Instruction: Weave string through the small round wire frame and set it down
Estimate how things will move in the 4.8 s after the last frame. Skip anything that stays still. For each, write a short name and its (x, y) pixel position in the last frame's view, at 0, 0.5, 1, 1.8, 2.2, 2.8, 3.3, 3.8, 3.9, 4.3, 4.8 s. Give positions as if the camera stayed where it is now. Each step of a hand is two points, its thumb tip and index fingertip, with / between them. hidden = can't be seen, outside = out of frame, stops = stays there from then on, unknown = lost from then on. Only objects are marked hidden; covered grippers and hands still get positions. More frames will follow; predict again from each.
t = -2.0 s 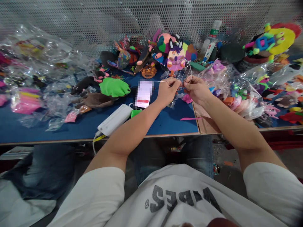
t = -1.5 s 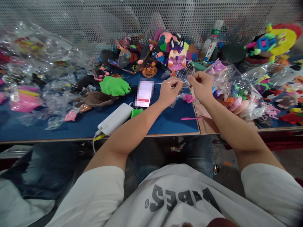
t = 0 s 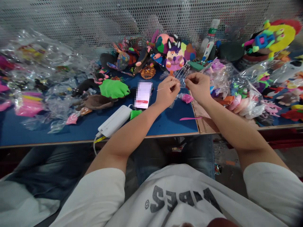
thin pale string: (164, 88) (166, 82) (166, 90) (165, 89) (165, 88) (171, 84) (163, 85) (162, 85) (162, 84) (163, 87) (165, 89)
right hand: (185, 80)/(186, 81) (187, 76)/(192, 75) (185, 76)/(190, 82) (187, 74)/(189, 81) (187, 76)/(187, 81) (183, 77)/(184, 84) (184, 80)/(185, 82) (186, 77)/(187, 83) (186, 78)/(187, 83) (187, 73)/(189, 77) (184, 77)/(185, 79)

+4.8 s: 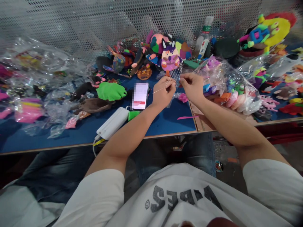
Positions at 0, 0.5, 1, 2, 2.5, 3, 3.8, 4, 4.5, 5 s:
thin pale string: (161, 89) (159, 84) (160, 84) (161, 87) (159, 88) (160, 89) (160, 91) (158, 89) (157, 84) (157, 84)
right hand: (179, 76)/(180, 78) (178, 79)/(180, 83) (181, 87)/(183, 87) (180, 80)/(182, 83) (181, 73)/(184, 80) (181, 73)/(184, 74) (180, 76)/(184, 74) (178, 77)/(182, 77) (176, 77)/(181, 79) (176, 75)/(183, 77)

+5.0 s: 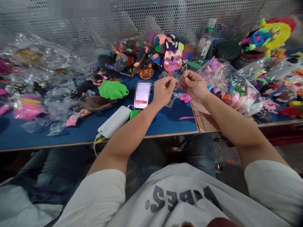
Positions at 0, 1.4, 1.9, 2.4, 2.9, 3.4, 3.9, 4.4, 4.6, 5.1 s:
thin pale string: (160, 84) (162, 86) (160, 82) (174, 76) (176, 75) (178, 76) hidden hidden hidden hidden
left hand: (175, 77)/(179, 82) (177, 79)/(180, 85) (175, 78)/(178, 84) (168, 72)/(172, 71) (163, 67)/(170, 74) (166, 70)/(172, 81) (168, 68)/(170, 77) (169, 78)/(168, 73) (168, 81)/(172, 76) (168, 86)/(170, 80)
right hand: (180, 75)/(186, 78) (187, 70)/(186, 79) (184, 72)/(184, 78) (191, 69)/(190, 75) (189, 72)/(183, 77) (188, 73)/(185, 80) (183, 77)/(184, 82) (184, 78)/(183, 82) (185, 76)/(183, 82) (185, 75)/(184, 83)

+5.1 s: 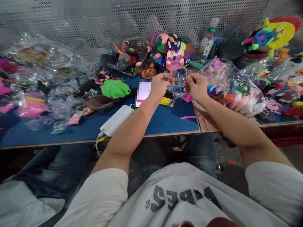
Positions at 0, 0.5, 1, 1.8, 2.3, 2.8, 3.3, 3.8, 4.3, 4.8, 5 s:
left hand: (170, 85)/(173, 79) (175, 86)/(175, 86) (176, 78)/(174, 81) (176, 71)/(173, 77) (165, 68)/(166, 77) (175, 68)/(172, 76) (177, 76)/(172, 79) (170, 81)/(173, 82) (171, 79)/(170, 81) (178, 72)/(169, 83) (176, 72)/(170, 83)
right hand: (187, 74)/(186, 82) (190, 75)/(188, 81) (194, 72)/(189, 80) (184, 82)/(186, 87) (190, 78)/(186, 84) (189, 80)/(187, 84) (186, 82)/(185, 86) (186, 80)/(185, 85) (187, 77)/(186, 85) (188, 78)/(186, 85) (189, 78)/(187, 84)

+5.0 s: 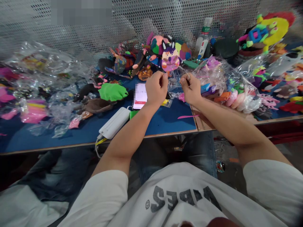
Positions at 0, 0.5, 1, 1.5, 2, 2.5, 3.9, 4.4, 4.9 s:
left hand: (169, 73)/(164, 83) (172, 71)/(163, 84) (169, 73)/(161, 88) (162, 68)/(163, 85) (163, 67)/(166, 80) (170, 73)/(169, 73) (170, 73)/(169, 77) (168, 75)/(173, 81) (172, 76)/(169, 75)

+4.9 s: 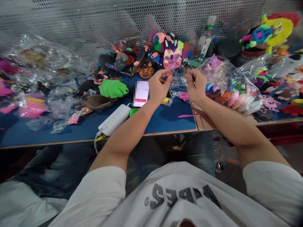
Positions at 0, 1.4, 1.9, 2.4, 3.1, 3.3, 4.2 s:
small round wire frame: (180, 75) (179, 76) (181, 77) (180, 74) (178, 72) (177, 74) (177, 85)
left hand: (174, 74)/(170, 73) (172, 77)/(170, 81) (169, 75)/(170, 79) (173, 76)/(170, 75) (172, 73)/(169, 73) (173, 76)/(171, 70) (171, 72)/(171, 81)
right hand: (188, 73)/(187, 80) (185, 73)/(186, 80) (184, 72)/(185, 80) (186, 74)/(185, 78) (194, 66)/(185, 73) (191, 67)/(184, 75) (181, 77)/(181, 84)

